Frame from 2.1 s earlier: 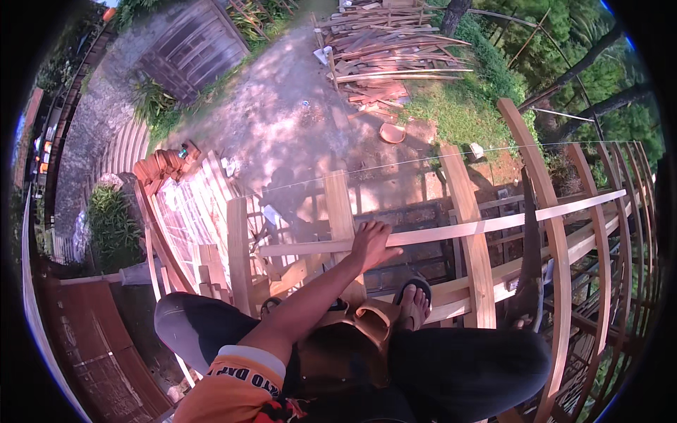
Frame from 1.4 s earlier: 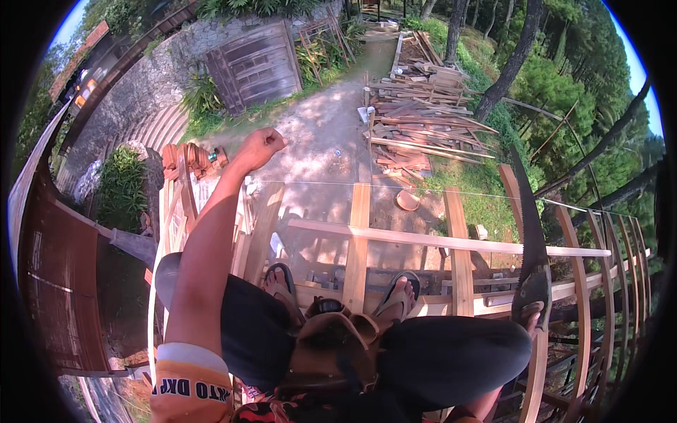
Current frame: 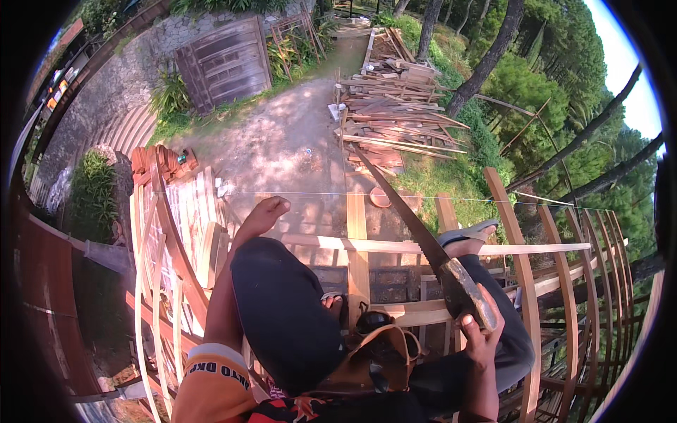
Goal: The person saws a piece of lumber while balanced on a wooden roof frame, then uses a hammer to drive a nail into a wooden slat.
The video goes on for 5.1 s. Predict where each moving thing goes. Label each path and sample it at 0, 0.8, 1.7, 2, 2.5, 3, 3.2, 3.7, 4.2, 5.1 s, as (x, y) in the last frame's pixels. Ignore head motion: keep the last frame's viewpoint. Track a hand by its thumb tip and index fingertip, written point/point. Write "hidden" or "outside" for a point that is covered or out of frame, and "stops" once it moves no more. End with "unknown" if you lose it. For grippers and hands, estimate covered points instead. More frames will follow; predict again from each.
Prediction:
hand saw with wooden handle: (432, 249) (353, 252) (344, 244) (343, 240) (357, 260) (329, 236) (334, 244) (365, 267) (344, 250) (350, 252)
long thin pale wooden slat: (434, 247) (420, 261) (410, 258) (411, 256) (406, 260) (411, 259) stops
left hand: (286, 204)/(288, 205) (312, 238)/(305, 243) (317, 226)/(308, 228) (317, 229)/(307, 232) (314, 235)/(304, 239) stops
right hand: (467, 318)/(476, 290) (380, 279)/(382, 264) (360, 278)/(365, 258) (359, 272)/(365, 253) (380, 289)/(385, 273) (346, 260)/(349, 244) (352, 268)/(357, 256) (393, 296)/(394, 275) (367, 272)/(370, 256) (375, 281)/(378, 263)

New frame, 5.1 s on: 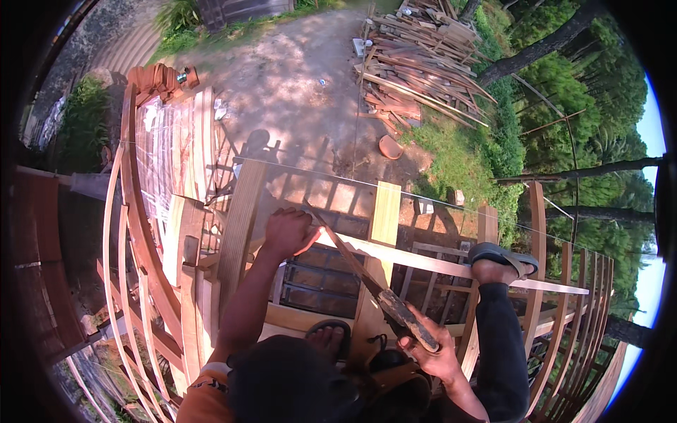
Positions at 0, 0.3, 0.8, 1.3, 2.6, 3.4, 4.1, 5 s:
hand saw with wooden handle: (372, 286) (371, 288) (376, 296) (356, 283) (350, 274) (346, 256) (345, 250) (380, 284)
long thin pale wooden slat: (426, 263) (426, 263) (427, 263) (414, 261) (411, 261) (410, 258) (414, 259) (417, 256)
left hand: (319, 230)/(305, 228) (321, 229)/(305, 229) (319, 229)/(302, 229) (314, 231)/(299, 231) (320, 231)/(305, 231) (319, 230)/(305, 230) (308, 212)/(302, 219) (328, 212)/(313, 216)
right hand: (400, 341)/(407, 310) (398, 340)/(406, 309) (401, 349)/(409, 317) (385, 333)/(388, 299) (375, 320)/(377, 292) (375, 305)/(377, 277) (369, 297)/(374, 271) (412, 338)/(416, 307)

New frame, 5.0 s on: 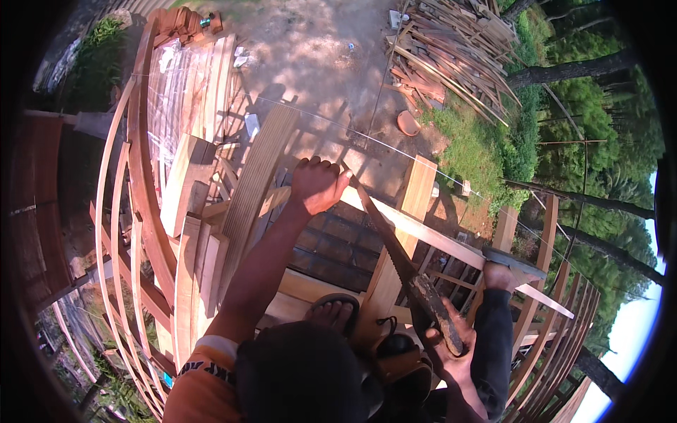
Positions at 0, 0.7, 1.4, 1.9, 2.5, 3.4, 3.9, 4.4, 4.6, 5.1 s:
hand saw with wooden handle: (403, 264) (396, 251) (412, 290) (368, 204) (369, 220) (367, 200) (364, 198) (362, 194) (405, 279) (407, 282)
left hand: (350, 176)/(331, 178) (337, 173)/(325, 179) (334, 173)/(320, 178) (336, 173)/(325, 176) (326, 175)/(317, 179) (331, 170)/(322, 175) (331, 169)/(325, 173) (333, 169)/(326, 173) (325, 176)/(316, 180) (334, 173)/(324, 175)
right hand: (429, 326)/(436, 294) (419, 316)/(432, 284) (451, 363)/(453, 327) (391, 249)/(397, 226) (390, 271)/(397, 244) (388, 243)/(392, 216) (374, 238)/(382, 211) (372, 234)/(378, 209) (416, 334)/(421, 304) (440, 335)/(431, 307)

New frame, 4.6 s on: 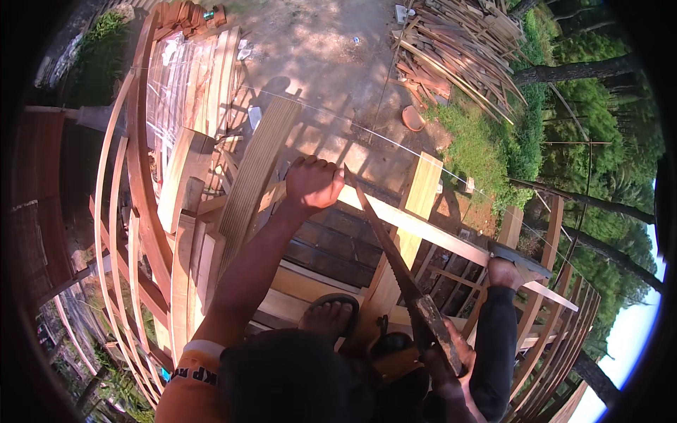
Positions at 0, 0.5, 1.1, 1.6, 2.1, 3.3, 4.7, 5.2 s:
hand saw with wooden handle: (406, 281) (407, 286) (397, 281) (410, 285) (420, 287) (357, 210) stops
long thin pale wooden slat: (438, 236) (435, 233) (431, 234) (457, 246) (459, 246) (461, 248) (452, 244) (451, 244)
left hand: (325, 173)/(316, 176) (335, 170)/(325, 172) (330, 171)/(321, 172) (328, 168)/(322, 169) (326, 167)/(319, 168) (316, 156)/(310, 157) (322, 159)/(311, 162) (321, 163)/(309, 170)
right hand: (415, 338)/(421, 307) (440, 341)/(432, 312) (418, 335)/(421, 302) (423, 336)/(432, 302) (439, 340)/(447, 305) (352, 240)/(367, 206) (353, 242)/(367, 213) (350, 243)/(366, 212)

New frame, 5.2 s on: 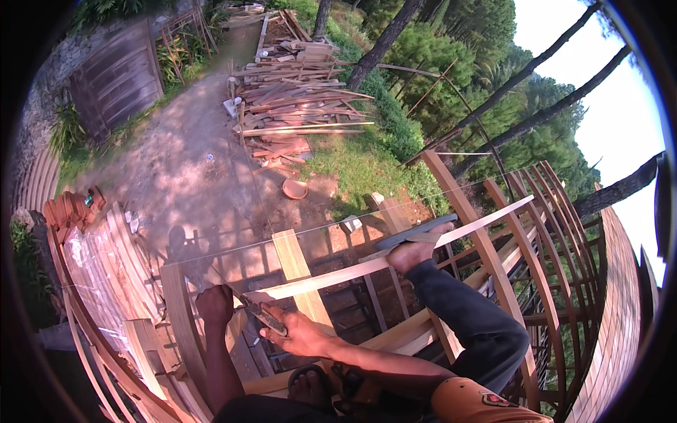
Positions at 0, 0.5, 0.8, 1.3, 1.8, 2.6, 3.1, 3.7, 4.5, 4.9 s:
hand saw with wooden handle: (250, 305) (249, 305) (250, 305) (253, 308) (250, 304) (251, 305) (253, 307) (284, 323) (243, 296) (305, 335)
long thin pale wooden slat: (363, 269) (363, 269) (362, 269) (361, 270) (360, 269) (359, 270) (355, 268) (325, 280) (333, 277) (322, 283)
right hand: (264, 330)/(263, 303) (265, 331)/(263, 303) (266, 332)/(264, 304) (266, 332)/(264, 301) (265, 330)/(258, 299) (264, 330)/(257, 299) (283, 340)/(275, 309) (324, 350)/(314, 320) (271, 325)/(269, 299) (345, 366)/(336, 332)

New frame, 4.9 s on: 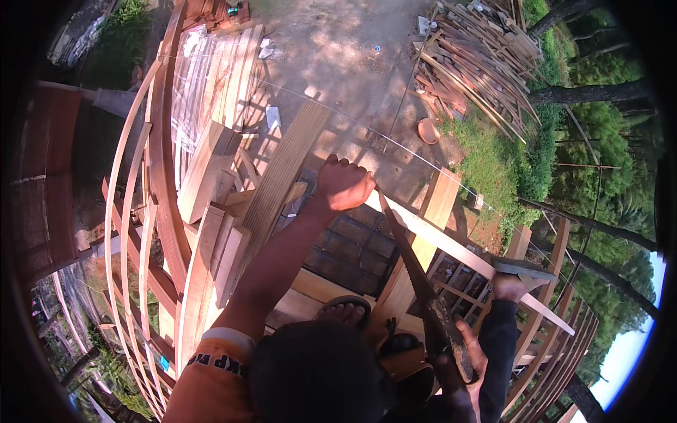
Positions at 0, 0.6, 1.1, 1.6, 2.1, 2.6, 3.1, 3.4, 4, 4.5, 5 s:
hand saw with wooden handle: (423, 288) (396, 212) (404, 209) (394, 216) (400, 222) (409, 252) (409, 262) (409, 278) (432, 320) (427, 306) (421, 312)
long thin pale wooden slat: (453, 247) (458, 249) (466, 253) (456, 249) (456, 247) (454, 245) (468, 254) (461, 245) (470, 258) (465, 248) (460, 245)
left hand: (373, 175)/(360, 181) (376, 176)/(363, 181) (374, 176)/(363, 178) (376, 178)/(364, 179) (374, 172)/(361, 176) (372, 174)/(359, 180) (362, 169)/(351, 172) (346, 162)/(335, 166) (360, 169)/(348, 172) stops
right hand: (431, 345)/(450, 308) (413, 264)/(426, 234) (408, 260)/(423, 231) (415, 270)/(423, 245) (414, 277)/(428, 247) (420, 313)/(436, 279) (405, 308)/(416, 267) (404, 334)/(418, 292) (424, 365)/(442, 323) (425, 358)/(442, 317) (418, 366)/(432, 326)

